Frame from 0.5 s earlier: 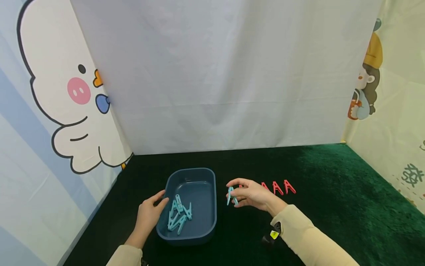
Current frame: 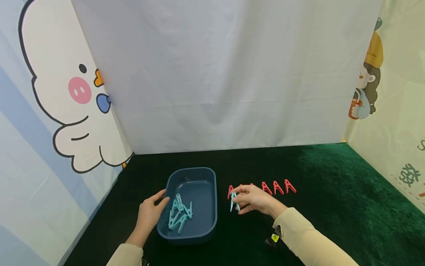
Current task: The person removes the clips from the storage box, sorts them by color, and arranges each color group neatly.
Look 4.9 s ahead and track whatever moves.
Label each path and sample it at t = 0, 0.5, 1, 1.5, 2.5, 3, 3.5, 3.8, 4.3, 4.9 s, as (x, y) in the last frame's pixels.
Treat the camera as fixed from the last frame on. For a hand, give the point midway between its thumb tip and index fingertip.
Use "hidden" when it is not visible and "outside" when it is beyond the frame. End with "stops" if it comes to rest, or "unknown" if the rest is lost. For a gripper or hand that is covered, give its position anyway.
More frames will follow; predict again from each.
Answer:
light blue clothespin: (234, 202) (234, 207) (234, 211) stops
right hand: (228, 192) (228, 197) (228, 201) (227, 202) (228, 201) (222, 189) (208, 184) (200, 187) (191, 195) (182, 209)

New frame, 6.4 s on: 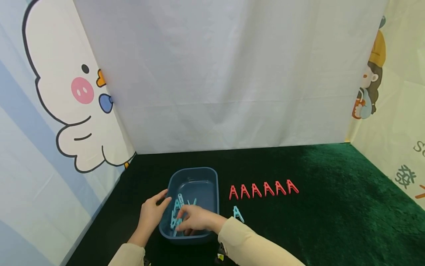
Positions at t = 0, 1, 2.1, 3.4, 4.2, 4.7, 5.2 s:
light blue clothespin: (177, 226) (184, 217) (205, 198) (229, 188) (239, 189) (245, 192) (247, 201)
right hand: (177, 218) (182, 208) (203, 189) (225, 180) (235, 181) (240, 184) (241, 192)

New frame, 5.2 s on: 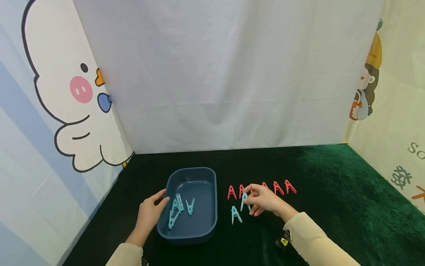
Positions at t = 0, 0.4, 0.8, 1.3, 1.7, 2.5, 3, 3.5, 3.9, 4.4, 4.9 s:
light blue clothespin: (245, 201) (246, 204) (247, 208) (246, 212) stops
right hand: (239, 192) (240, 195) (240, 199) (241, 202) (241, 203) (240, 192) (230, 183) (214, 176) (204, 178) (191, 187) (182, 198)

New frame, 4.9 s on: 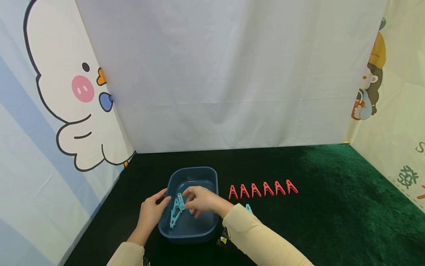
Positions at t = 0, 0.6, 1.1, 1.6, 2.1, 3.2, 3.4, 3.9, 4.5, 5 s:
light blue clothespin: (174, 218) (174, 218) (174, 224) (174, 229) (177, 226) (187, 210) (194, 204) (209, 195) (221, 190) (227, 189)
right hand: (182, 197) (175, 212) (173, 216) (174, 223) (174, 220) (186, 201) (192, 196) (206, 188) (217, 183) (224, 181)

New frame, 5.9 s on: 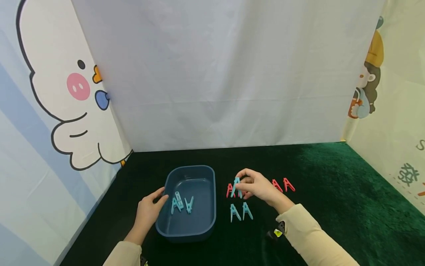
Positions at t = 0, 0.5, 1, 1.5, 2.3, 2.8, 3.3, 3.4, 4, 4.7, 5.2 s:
light blue clothespin: (236, 187) (244, 186) (253, 190) (258, 197) (259, 206) stops
right hand: (232, 179) (239, 179) (247, 182) (252, 188) (251, 198) (251, 199) (252, 196) (253, 194) (243, 180) (219, 174) (201, 180)

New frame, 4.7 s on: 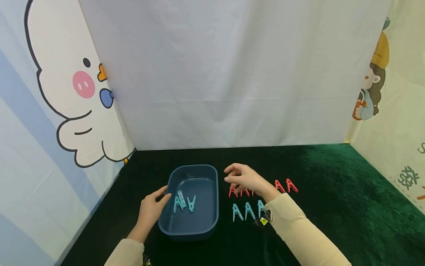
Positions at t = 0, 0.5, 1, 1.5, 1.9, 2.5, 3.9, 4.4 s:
light blue clothespin: (191, 205) (191, 205) (191, 205) (191, 205) (191, 205) (185, 212) (180, 216) (180, 208)
right hand: (222, 173) (204, 180) (191, 189) (185, 196) (184, 200) (182, 208) (178, 213) (179, 207)

